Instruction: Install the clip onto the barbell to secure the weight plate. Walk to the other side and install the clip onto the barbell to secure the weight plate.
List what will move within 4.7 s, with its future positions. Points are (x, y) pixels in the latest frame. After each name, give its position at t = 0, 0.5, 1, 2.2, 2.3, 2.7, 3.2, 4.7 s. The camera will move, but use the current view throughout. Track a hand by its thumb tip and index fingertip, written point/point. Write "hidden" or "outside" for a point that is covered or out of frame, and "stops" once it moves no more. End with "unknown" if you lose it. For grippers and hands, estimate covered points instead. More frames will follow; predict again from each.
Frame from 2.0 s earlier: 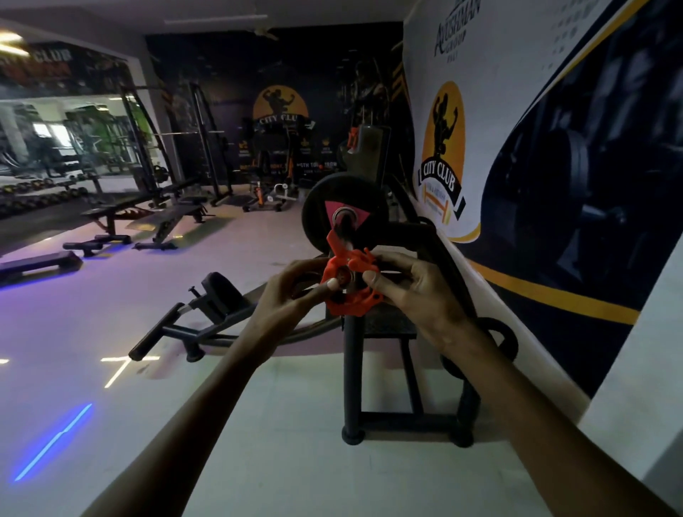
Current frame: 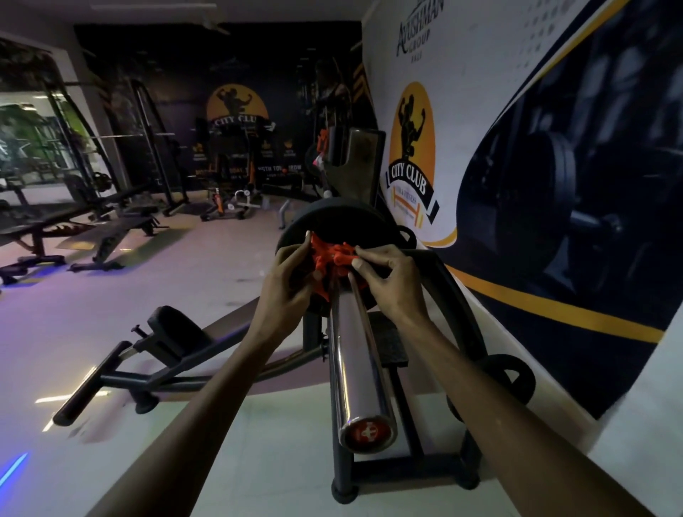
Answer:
right hand: (356, 263)/(358, 250) (351, 262)/(353, 249) (351, 259)/(347, 228) (374, 280)/(373, 256) (398, 312)/(395, 289) (356, 436)/(358, 416) outside outside

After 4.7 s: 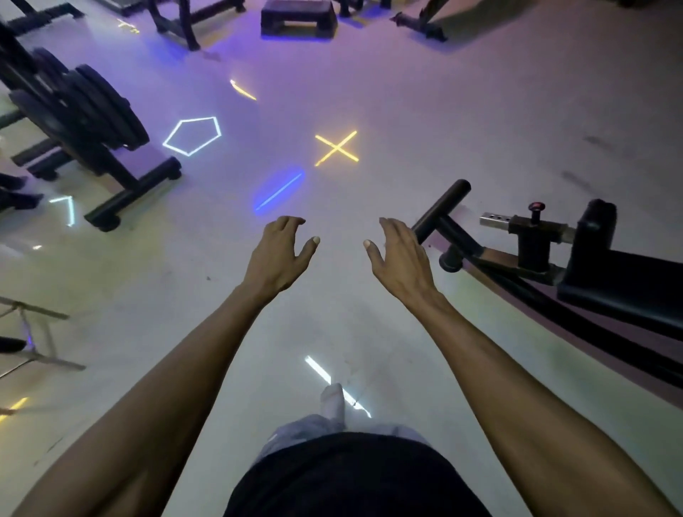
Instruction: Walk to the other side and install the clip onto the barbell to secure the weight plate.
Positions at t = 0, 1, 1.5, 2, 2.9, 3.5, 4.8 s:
left hand: (314, 237)/(301, 222) (389, 28)/(382, 26) outside outside outside outside outside
right hand: (371, 242)/(384, 223) (415, 43)/(427, 43) outside outside outside outside outside

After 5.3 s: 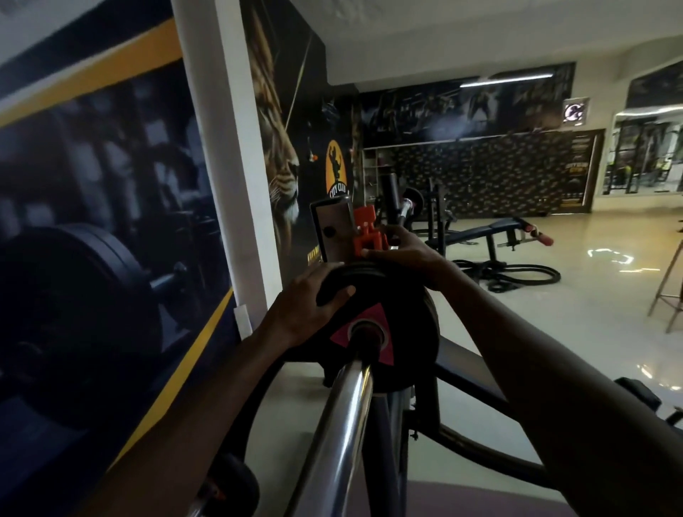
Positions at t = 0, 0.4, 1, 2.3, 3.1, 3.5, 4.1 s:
orange barbell clip: (368, 235) (384, 228) (378, 226) (342, 502) (365, 323) (366, 327) (376, 329)
left hand: (354, 290)/(345, 268) (345, 251)/(346, 253) (366, 240)/(349, 241) outside/(272, 506) (338, 355)/(331, 317) (334, 355)/(347, 304) (337, 348)/(348, 304)
right hand: (365, 258)/(373, 238) (379, 244)/(393, 216) (347, 267)/(385, 206) outside (374, 344)/(374, 323) (375, 340)/(376, 323) (374, 354)/(359, 294)

